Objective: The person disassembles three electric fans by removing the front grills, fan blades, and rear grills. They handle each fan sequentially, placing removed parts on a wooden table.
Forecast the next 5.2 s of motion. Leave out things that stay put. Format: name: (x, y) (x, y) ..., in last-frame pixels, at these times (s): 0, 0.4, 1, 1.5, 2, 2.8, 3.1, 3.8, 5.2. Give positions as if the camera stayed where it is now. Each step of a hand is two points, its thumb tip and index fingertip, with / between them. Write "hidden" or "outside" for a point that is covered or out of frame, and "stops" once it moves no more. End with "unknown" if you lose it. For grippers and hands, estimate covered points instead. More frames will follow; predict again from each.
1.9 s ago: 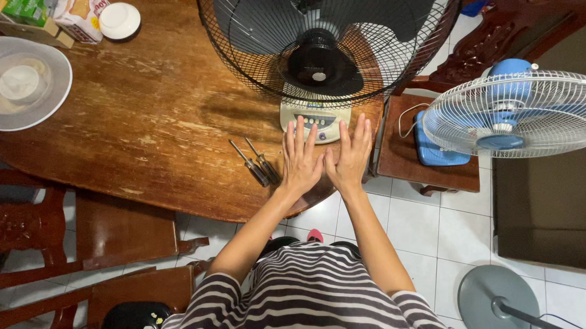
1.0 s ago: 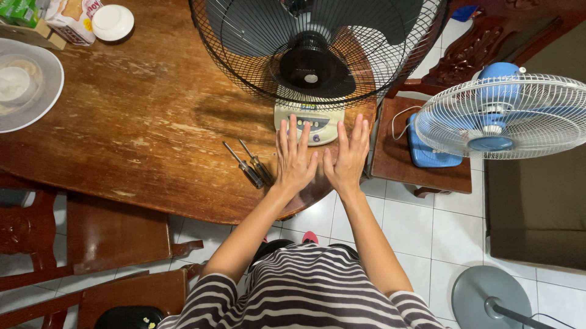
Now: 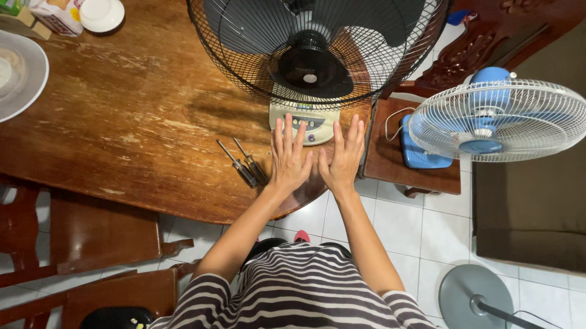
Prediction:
black wire front fan grill: (313, 49) (313, 49) (313, 49) (355, 29) (369, 11) (370, 40) (378, 41) (392, 16) (336, 37)
left hand: (311, 152)/(302, 123) (307, 151)/(299, 126) (216, 68)/(212, 51) (238, 17)/(247, 41) (239, 23)/(254, 33) (236, 19)/(247, 42) (242, 12)/(240, 38) (196, 26)/(204, 33) (207, 72)/(218, 70)
right hand: (323, 149)/(338, 122) (323, 147)/(339, 122) (479, 64)/(508, 30) (408, 65)/(435, 29) (389, 59)/(395, 34) (387, 67)/(397, 38) (386, 70)/(394, 43) (513, 30)/(497, 30) (408, 90)/(399, 85)

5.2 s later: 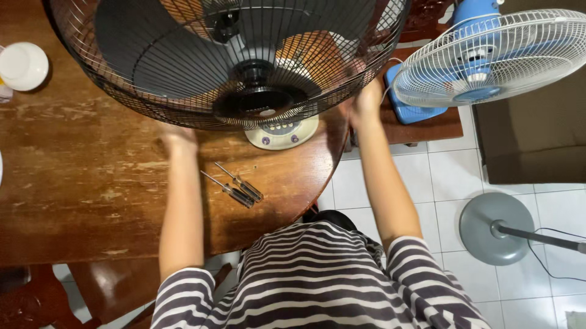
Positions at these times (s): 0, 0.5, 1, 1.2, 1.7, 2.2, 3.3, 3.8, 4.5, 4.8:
black wire front fan grill: (243, 57) (246, 70) (234, 80) (233, 79) (256, 75) (272, 75) (264, 76) (149, 204) (143, 225) (148, 195)
left hand: (149, 110)/(162, 101) (225, 114)/(239, 105) (232, 118)/(242, 110) (229, 119)/(241, 109) (228, 114)/(236, 106) (226, 115)/(237, 102) (185, 132)/(203, 131) (63, 223)/(78, 208) (39, 287)/(39, 260) (92, 253)/(69, 243)
right hand: (362, 67)/(351, 64) (345, 82)/(332, 93) (332, 98)/(325, 107) (332, 100)/(327, 108) (364, 97)/(344, 82) (359, 91)/(349, 77) (379, 72)/(352, 88) (280, 150)/(276, 153) (208, 276)/(222, 257) (211, 222)/(209, 210)

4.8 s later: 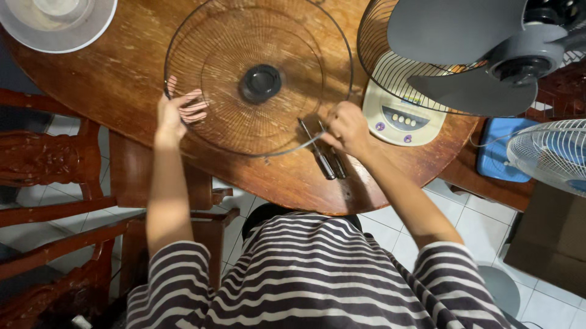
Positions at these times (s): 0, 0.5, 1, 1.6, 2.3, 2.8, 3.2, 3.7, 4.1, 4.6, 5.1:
black wire front fan grill: (260, 80) (256, 68) (265, 75) (278, 45) stops
grey three-blade fan propeller: (526, 55) (526, 55) (526, 55) (526, 55) (521, 33) (521, 25) (520, 25) (521, 26) (521, 28) stops
black blade locking cap: (521, 70) (521, 70) (521, 70) (521, 70) (507, 59) (507, 52) (510, 47) (515, 46) (512, 50) (515, 47) (507, 56)
black-handled screwdriver: (319, 154) (322, 153) (346, 139) stops
brown translucent-handled screwdriver: (334, 155) (328, 148) (353, 133) stops
left hand: (188, 96)/(173, 76) (199, 100)/(181, 88) (211, 106)/(192, 92) (395, 45)/(392, 51) (398, 42)/(399, 46) stops
right hand: (320, 134)/(330, 122) (323, 164)/(324, 141) (361, 143)/(364, 128) (483, 74)/(523, 77) (504, 51)/(504, 73) (505, 54)/(506, 69) (499, 46)/(512, 64) (495, 51)/(517, 61) (496, 53)/(513, 68) (503, 49)/(515, 65) (521, 57)/(480, 79)

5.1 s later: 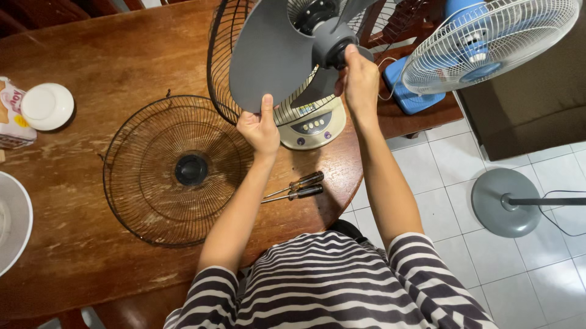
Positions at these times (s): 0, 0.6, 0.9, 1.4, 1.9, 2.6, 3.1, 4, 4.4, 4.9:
right hand: (353, 44)/(343, 73) (334, 54)/(353, 52) (333, 59)/(353, 54) (359, 45)/(340, 77) (329, 66)/(355, 48) (327, 66)/(352, 47) (348, 45)/(330, 63) (349, 50)/(359, 49) (338, 54)/(345, 55) (336, 63)/(347, 60)

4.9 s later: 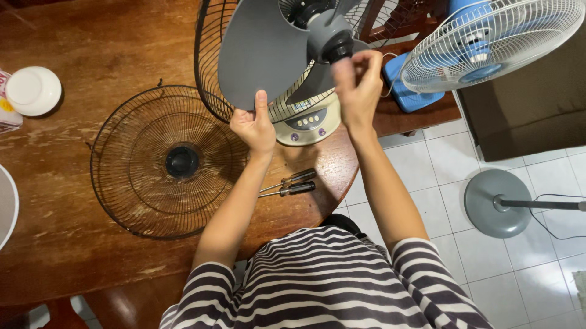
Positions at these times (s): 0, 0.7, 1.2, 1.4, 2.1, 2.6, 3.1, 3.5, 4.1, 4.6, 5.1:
grey three-blade fan propeller: (330, 36) (326, 36) (292, 52) (292, 52) (292, 52) (306, 41) (308, 51) (311, 55) (316, 70) (281, 124) (140, 238)
black blade locking cap: (339, 50) (348, 58) (291, 142) (261, 162) (212, 171) stops
left hand: (260, 94)/(262, 94) (258, 94)/(258, 93) (278, 146)/(279, 139) (248, 163)/(247, 160) (181, 169)/(182, 172) (184, 89)/(164, 82) outside outside outside (113, 70)/(92, 49) (98, 292)/(93, 286)
right hand: (340, 58)/(352, 56) (369, 45)/(340, 64) (292, 129)/(284, 149) (264, 146)/(267, 168) (292, 112)/(296, 109) (289, 74)/(329, 30) (284, 67)/(329, 30) (286, 69)/(328, 31) (292, 82)/(334, 46) (264, 139)/(287, 101) (152, 251)/(123, 223)

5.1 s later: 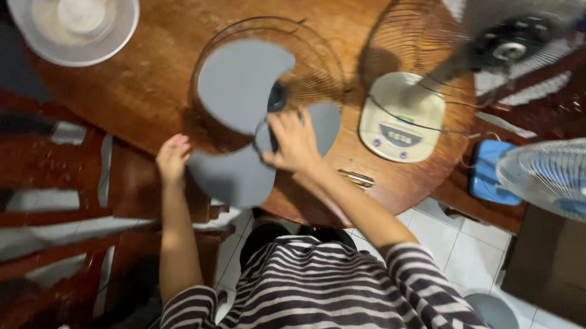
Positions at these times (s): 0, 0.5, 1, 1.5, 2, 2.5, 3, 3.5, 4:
black wire front fan grill: (270, 94) (261, 111) (235, 113) (256, 110) stops
grey three-blade fan propeller: (270, 137) (263, 116) (238, 115) (258, 113) stops
cream table fan body with rear grill: (404, 117) (404, 117) (404, 117) (428, 157) (398, 151) (403, 147) (427, 148) (453, 173) (453, 173)
left hand: (182, 142)/(182, 134) (215, 155)/(217, 147) (178, 152)/(181, 144) (298, 141)/(302, 120) (412, 140)/(425, 134) (415, 133)/(410, 113) (380, 159)/(376, 128) (373, 141)/(380, 130) (370, 145)/(376, 135)
right hand: (268, 154)/(274, 117) (257, 132)/(269, 103) (233, 131)/(243, 99) (391, 171)/(406, 163) (406, 180)/(431, 176) (400, 174)/(424, 168) (437, 184)/(446, 179) (484, 128)/(535, 115) (492, 137)/(512, 118)

